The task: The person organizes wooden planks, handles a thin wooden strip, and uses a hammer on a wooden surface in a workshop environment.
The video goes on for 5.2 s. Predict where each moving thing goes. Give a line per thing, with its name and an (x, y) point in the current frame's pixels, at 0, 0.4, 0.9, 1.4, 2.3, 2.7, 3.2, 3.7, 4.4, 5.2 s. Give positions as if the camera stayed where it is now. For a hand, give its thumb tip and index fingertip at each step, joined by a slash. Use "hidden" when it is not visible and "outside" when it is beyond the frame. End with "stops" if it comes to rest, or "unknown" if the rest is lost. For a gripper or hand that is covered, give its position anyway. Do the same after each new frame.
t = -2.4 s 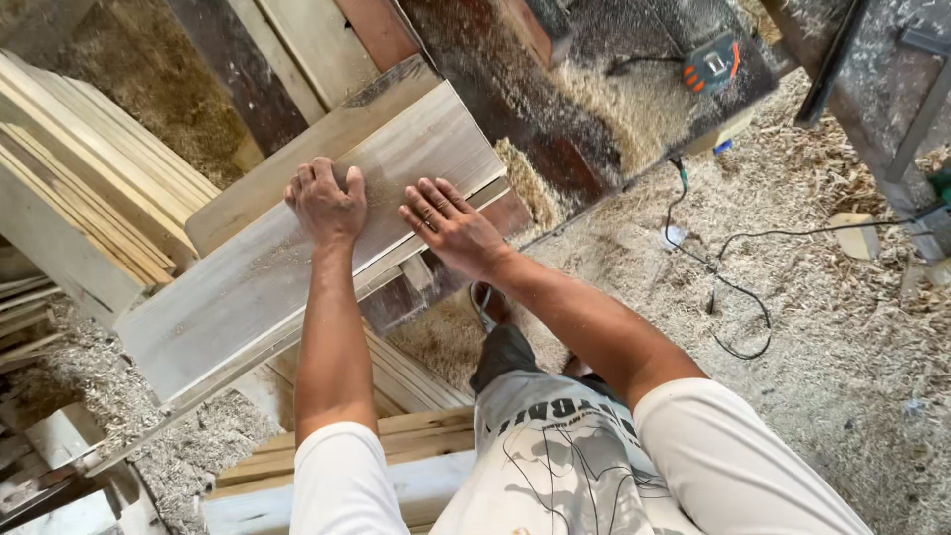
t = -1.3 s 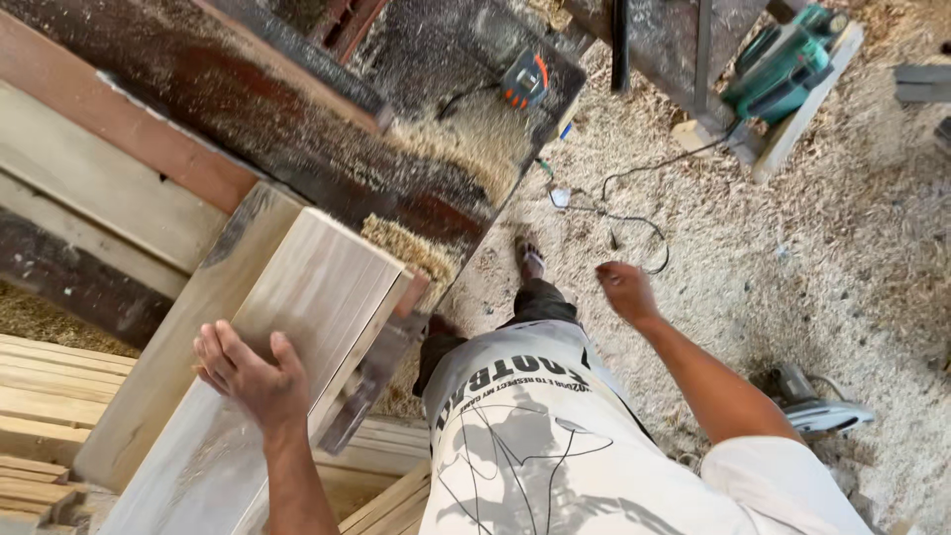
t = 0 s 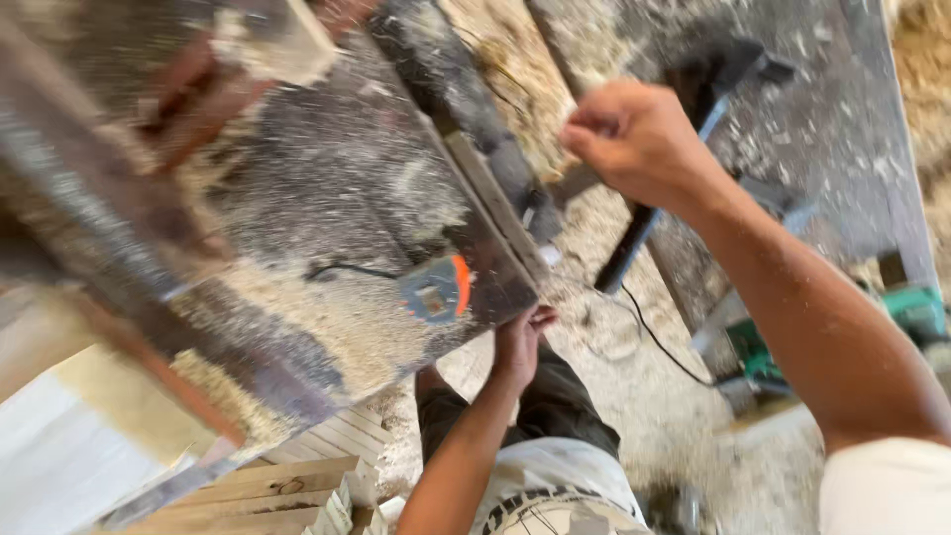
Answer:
pale grey-brown wooden plank: (74, 453) (74, 453) (74, 453) (74, 453) (74, 453) (74, 453) (74, 453) (74, 453) (24, 423) (18, 400)
wooden sliding saw sled: (37, 334) (37, 334) (37, 334) (37, 334) (37, 334) (37, 334) (37, 334) (37, 334) (37, 334) outside
left hand: (535, 297)/(541, 292) (528, 271)/(534, 268) (515, 252)/(525, 252) (516, 267)/(532, 263) (528, 303)/(532, 296) (435, 389)/(446, 402) (374, 430)/(372, 433) (162, 508)/(110, 492) (156, 447)/(28, 409) outside
right hand: (572, 141)/(578, 135) (553, 112)/(564, 96) (551, 112)/(563, 98) (542, 134)/(553, 138) (544, 135)/(547, 135) (540, 90)/(551, 85) (561, 84)/(567, 75) (388, 399)/(379, 404) (151, 418)/(67, 420) (119, 400)/(62, 395)

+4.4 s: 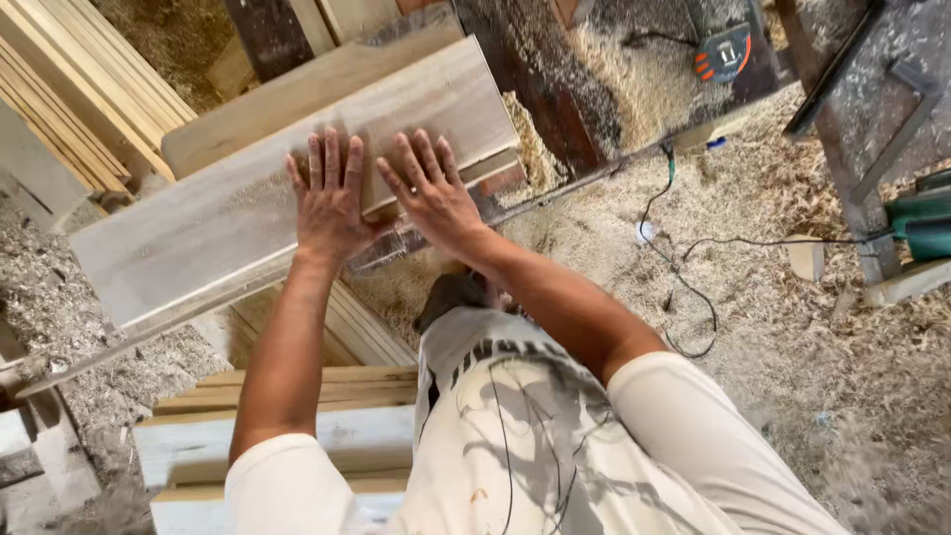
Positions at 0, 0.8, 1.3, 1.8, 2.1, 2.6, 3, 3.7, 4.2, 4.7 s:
pale grey-brown wooden plank: (294, 186) (294, 168) (274, 149) (264, 139) (258, 131) (249, 114) (240, 106) (230, 89) (221, 73) (212, 56)
wooden sliding saw sled: (305, 97) (302, 75) (289, 44) (274, 30) (270, 25) (257, 6) outside outside outside outside
left hand: (399, 225)/(351, 140) (339, 113)/(300, 107) (354, 80)/(317, 64) (360, 68)/(316, 48) (361, 58)/(311, 38) (354, 44)/(304, 22) (350, 30)/(295, 1) (340, 6)/outside outside outside
right hand: (406, 196)/(376, 156) (398, 166)/(372, 141) (390, 142)/(363, 115) (385, 127)/(356, 101) (381, 120)/(353, 93) (375, 104)/(346, 76) (370, 93)/(342, 65) (362, 69)/(332, 41) (359, 49)/(323, 20) (358, 35)/(320, 8)

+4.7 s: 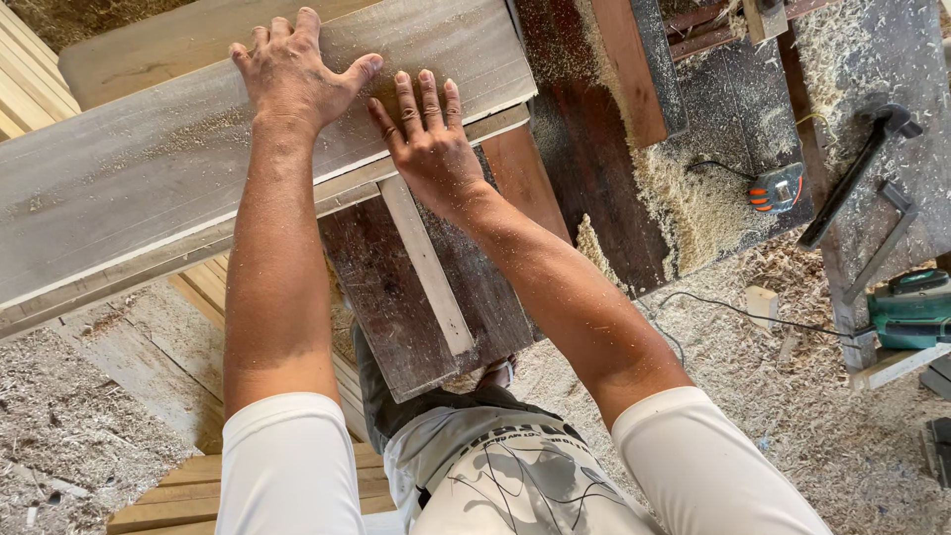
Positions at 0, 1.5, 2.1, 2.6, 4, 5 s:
pale grey-brown wooden plank: (230, 146) (186, 71) (244, 196) (325, 337) (329, 370) (572, 496)
wooden sliding saw sled: (208, 37) outside (272, 40) (317, 134) (402, 172) (402, 172)
left hand: (382, 64)/(311, 9) outside (401, 98)/(332, 52) (449, 227)/(385, 183) outside/(17, 450) (411, 420)/(420, 418)
right hand: (408, 132)/(370, 103) (390, 64)/(347, 24) (426, 164)/(394, 128) (468, 278)/(442, 252) (600, 240)/(602, 254) (717, 343)/(692, 339)

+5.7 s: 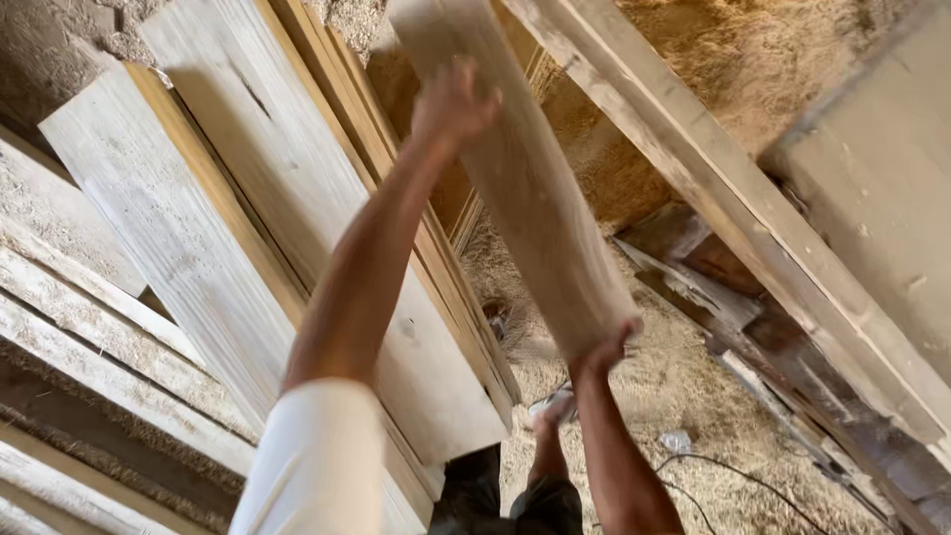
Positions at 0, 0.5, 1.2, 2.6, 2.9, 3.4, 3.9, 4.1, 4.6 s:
pale grey-brown wooden plank: (513, 171) (508, 32) outside stops
pale wooden plank with dark streak and knot: (319, 223) (337, 231) (375, 274) (482, 346) (492, 368) (652, 468) (874, 458) (941, 365) (949, 300)
left hand: (506, 97)/(478, 50) (436, 399)/(435, 375) (445, 452)/(468, 450) (535, 378)/(515, 321) (563, 424)/(519, 364) outside outside outside outside
right hand: (646, 314)/(625, 311) (651, 115)/(635, 119) (510, 390)/(507, 366) (717, 500)/(683, 472) (694, 517)/(669, 492) outside outside outside outside

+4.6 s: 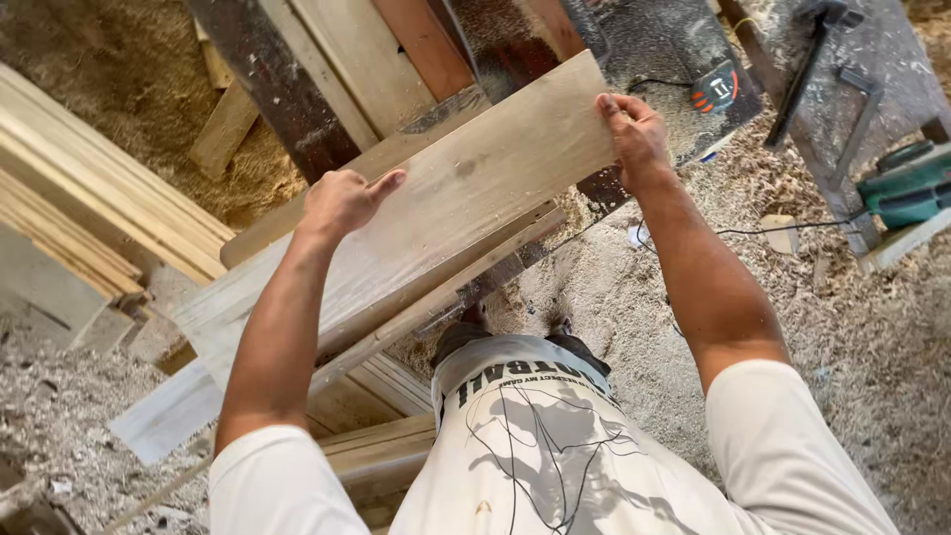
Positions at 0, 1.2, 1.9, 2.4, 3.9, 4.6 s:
pale wooden plank with dark streak and knot: (409, 230) (432, 228) (425, 240) (421, 243) (366, 260) (386, 240)
left hand: (402, 178)/(360, 217) (209, 348)/(223, 361) (197, 357)/(214, 368) (192, 361)/(210, 374) (357, 249)/(340, 220) (442, 168)/(429, 167)
right hand: (606, 95)/(599, 101) (603, 135)/(588, 122) (595, 154)/(586, 134) (594, 161)/(581, 140) (585, 183)/(581, 162) (488, 240)/(454, 217)

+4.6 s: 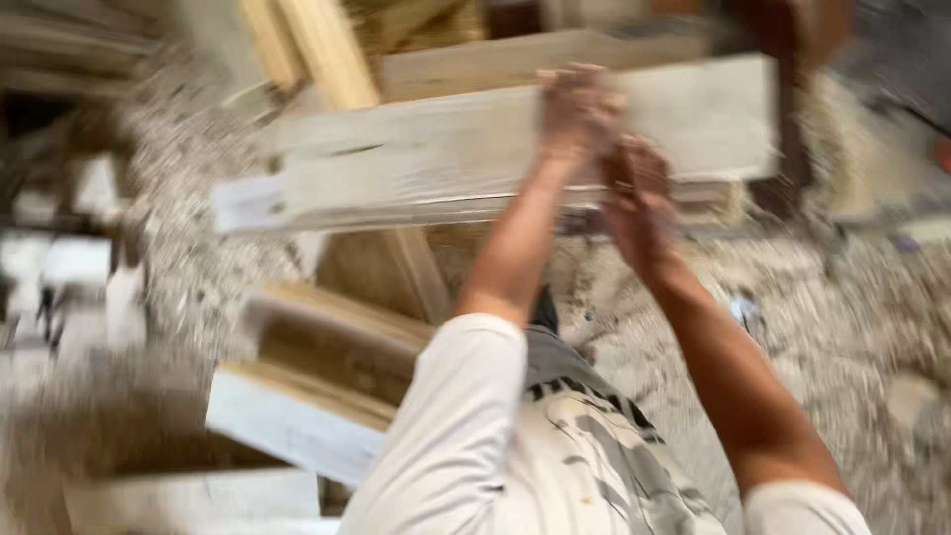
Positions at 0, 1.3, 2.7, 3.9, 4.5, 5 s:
pale wooden plank with dark streak and knot: (520, 144) (575, 133) (504, 126) (470, 72) (474, 57) (476, 33)
wooden sliding saw sled: (520, 62) (520, 62) (534, 34) outside outside outside
left hand: (623, 86)/(610, 81) (602, 134)/(650, 79) (619, 80)/(586, 43) (616, 33)/outside (619, 8)/outside outside
right hand: (618, 191)/(603, 145) (666, 200)/(711, 149) (607, 153)/(596, 116) (609, 102)/(597, 64) (612, 82)/(597, 42) (613, 59)/(597, 18)

